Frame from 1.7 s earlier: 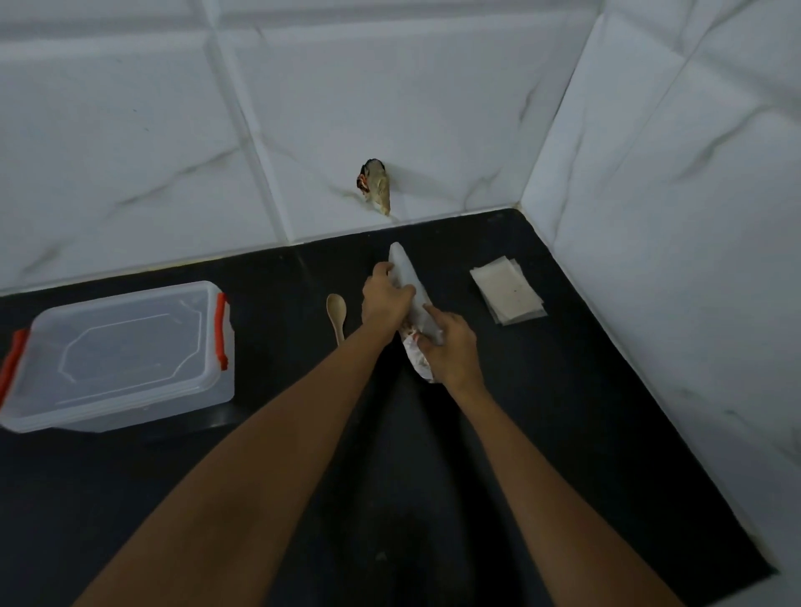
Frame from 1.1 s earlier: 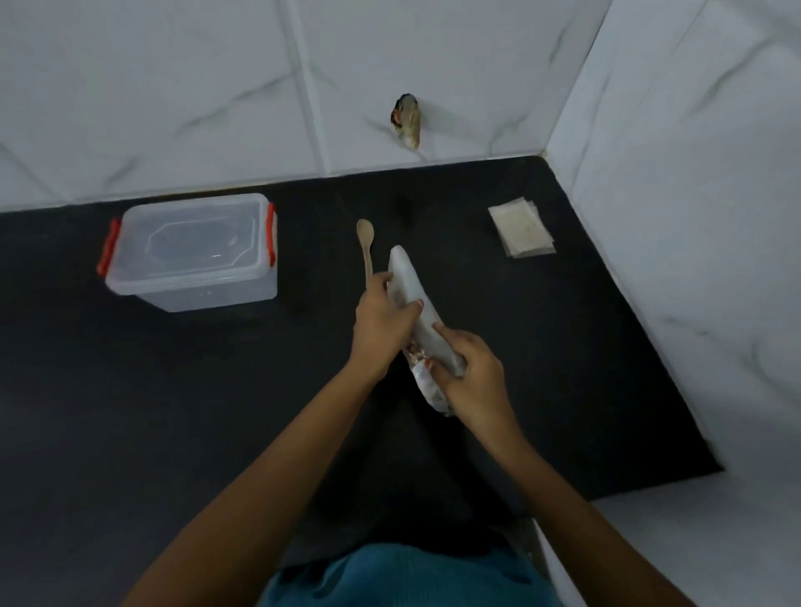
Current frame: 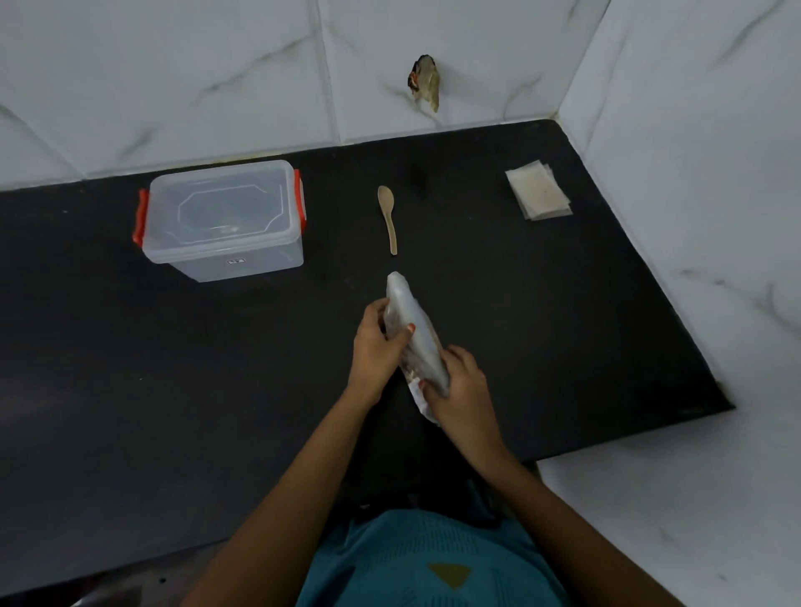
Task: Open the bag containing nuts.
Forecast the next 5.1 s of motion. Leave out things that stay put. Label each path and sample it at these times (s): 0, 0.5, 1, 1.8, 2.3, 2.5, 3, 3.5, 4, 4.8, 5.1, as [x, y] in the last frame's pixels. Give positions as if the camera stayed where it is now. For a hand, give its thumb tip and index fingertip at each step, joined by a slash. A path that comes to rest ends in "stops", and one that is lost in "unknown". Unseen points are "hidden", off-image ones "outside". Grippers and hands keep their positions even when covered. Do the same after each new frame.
clear zip bag of nuts with blue seal: [416, 343] [411, 347] [403, 341] [398, 347] [403, 353] [399, 353] [409, 364] [412, 362] [421, 359] [423, 348] [422, 345]
left hand: [413, 321]/[394, 295] [387, 331]/[378, 321] [406, 315]/[389, 306] [397, 312]/[395, 310] [389, 289]/[377, 301] [382, 297]/[385, 300] [387, 319]/[395, 309] [398, 326]/[395, 322] [387, 337]/[390, 336] [344, 327]/[336, 303] [408, 289]/[384, 221]
right hand: [419, 378]/[435, 346] [415, 370]/[433, 336] [402, 375]/[397, 334] [392, 358]/[395, 345] [402, 354]/[402, 337] [385, 354]/[388, 342] [404, 326]/[403, 328] [410, 323]/[409, 319] [463, 295]/[456, 293] [505, 275]/[503, 263] [455, 300]/[474, 264]

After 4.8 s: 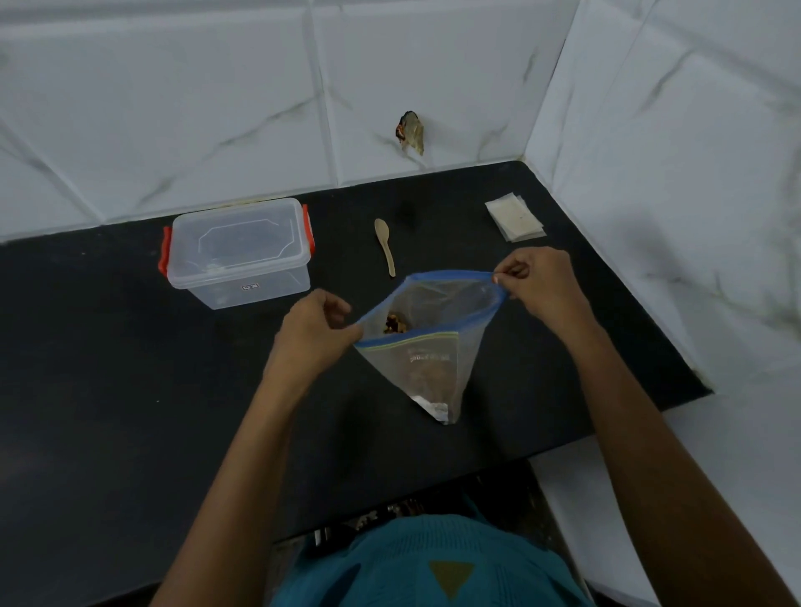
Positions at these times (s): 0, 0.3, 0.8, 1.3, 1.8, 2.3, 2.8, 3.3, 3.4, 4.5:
clear zip bag of nuts with blue seal: [431, 342] [430, 337] [437, 333] [424, 325] [428, 325] [424, 341] [428, 340] [430, 336] [431, 337] [437, 339]
left hand: [360, 326]/[353, 306] [415, 289]/[391, 234] [386, 254]/[383, 243] [361, 296]/[355, 297] [370, 296]/[377, 309] [351, 303]/[366, 310] [357, 309]/[368, 301] [360, 311]/[368, 309] [357, 308]/[368, 305] [367, 303]/[365, 292]
right hand: [496, 276]/[493, 267] [457, 294]/[470, 265] [487, 325]/[497, 284] [466, 286]/[465, 267] [494, 291]/[488, 294] [500, 305]/[493, 304] [497, 306]/[493, 306] [505, 312]/[500, 306] [506, 317]/[499, 310] [507, 307]/[508, 295]

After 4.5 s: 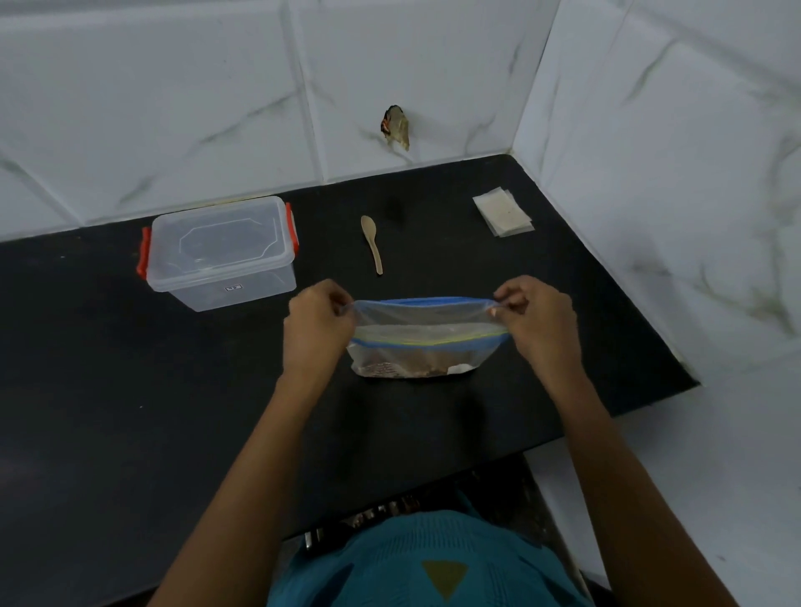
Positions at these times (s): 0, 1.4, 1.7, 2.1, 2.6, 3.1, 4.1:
clear zip bag of nuts with blue seal: [422, 338] [421, 338] [423, 326] [426, 327] [429, 322] [417, 329] [417, 336]
left hand: [350, 303]/[348, 292] [364, 303]/[374, 292] [357, 297]/[357, 280] [359, 308]/[362, 309] [364, 320]/[371, 316] [357, 304]/[364, 300] [359, 330]/[371, 313]
right hand: [492, 303]/[494, 291] [485, 307]/[475, 305] [484, 295]/[493, 287] [494, 307]/[493, 294] [497, 313]/[491, 310] [487, 324]/[481, 324] [482, 336]/[478, 314]

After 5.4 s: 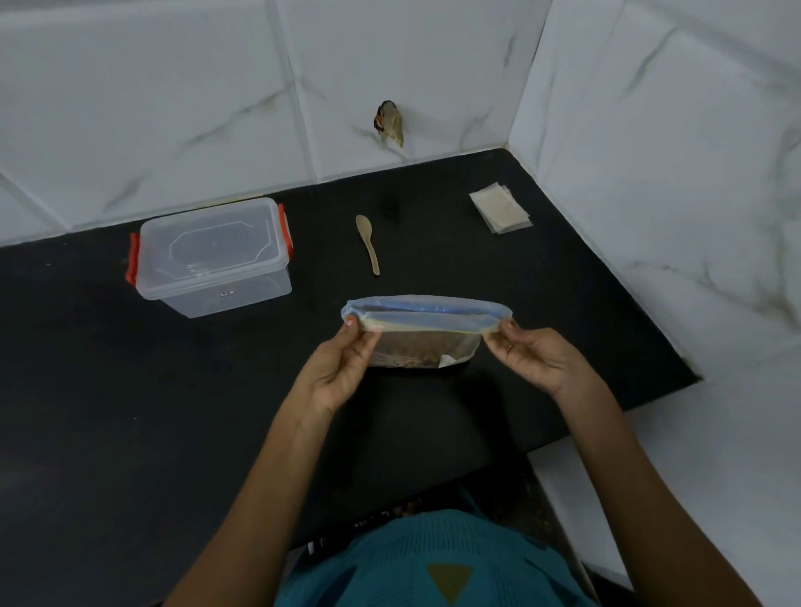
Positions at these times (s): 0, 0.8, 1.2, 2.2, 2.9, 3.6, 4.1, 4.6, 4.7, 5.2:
clear zip bag of nuts with blue seal: [424, 332] [422, 334] [421, 336] [426, 332] [427, 332] [429, 339] [432, 340] [433, 349] [437, 347] [433, 333]
left hand: [363, 317]/[372, 307] [348, 315]/[366, 319] [345, 314]/[362, 321] [372, 330]/[370, 308] [352, 305]/[371, 312] [374, 302]/[376, 320] [379, 321]/[394, 311] [374, 338]/[376, 349] [375, 340]/[378, 347] [367, 329]/[374, 323]
right hand: [497, 324]/[487, 310] [497, 317]/[488, 311] [494, 328]/[485, 320] [480, 314]/[472, 298] [491, 313]/[487, 305] [495, 312]/[482, 308] [500, 321]/[505, 303] [500, 336]/[497, 344] [503, 338]/[498, 343] [492, 329]/[489, 324]

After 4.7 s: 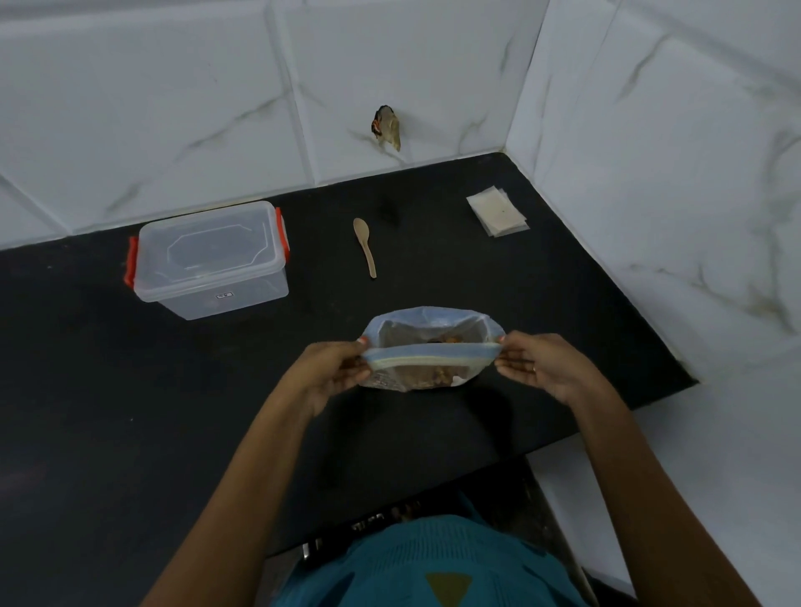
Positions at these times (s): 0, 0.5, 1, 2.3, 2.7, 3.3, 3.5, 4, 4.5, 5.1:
left hand: [369, 342]/[372, 349] [361, 331]/[368, 325] [340, 322]/[369, 327] [361, 331]/[359, 326] [362, 331]/[361, 322] [369, 352]/[380, 327] [367, 333]/[377, 307] [365, 330]/[359, 305] [363, 319]/[357, 299] [366, 344]/[367, 353]
right hand: [497, 341]/[492, 345] [485, 331]/[482, 326] [492, 325]/[477, 326] [494, 331]/[484, 320] [497, 318]/[503, 308] [492, 333]/[472, 313] [489, 339]/[471, 307] [484, 324]/[478, 305] [485, 325]/[492, 313] [482, 334]/[488, 346]

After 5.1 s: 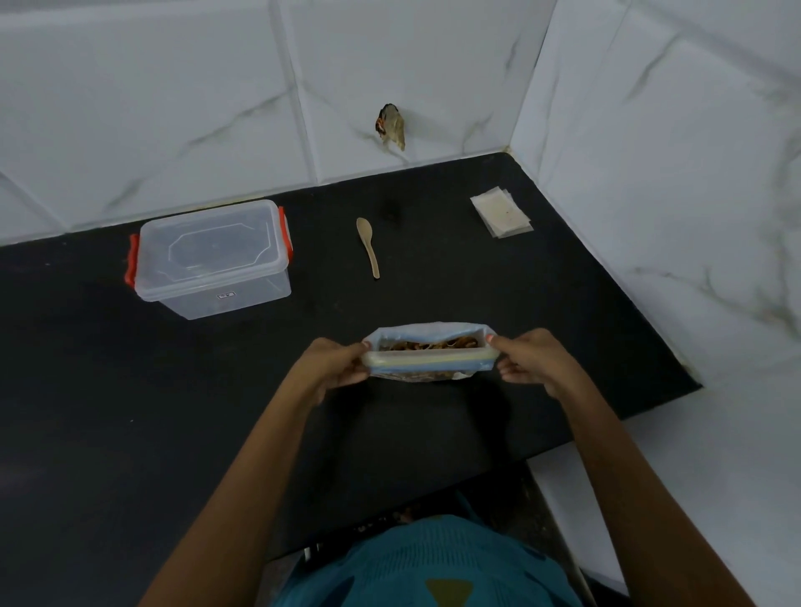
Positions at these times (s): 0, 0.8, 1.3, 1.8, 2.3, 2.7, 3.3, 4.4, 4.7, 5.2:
left hand: [370, 346]/[371, 355] [370, 327]/[380, 330] [377, 352]/[383, 340] [388, 360]/[373, 351] [370, 335]/[367, 322] [380, 344]/[373, 334] [393, 352]/[399, 326] [384, 344]/[393, 336] [379, 353]/[370, 348] [381, 371]/[381, 365]
right hand: [487, 336]/[493, 349] [492, 345]/[485, 335] [493, 350]/[487, 336] [487, 339]/[487, 338] [490, 342]/[490, 327] [497, 343]/[496, 329] [495, 348]/[489, 321] [508, 345]/[505, 331] [500, 346]/[509, 343] [500, 357]/[500, 356]

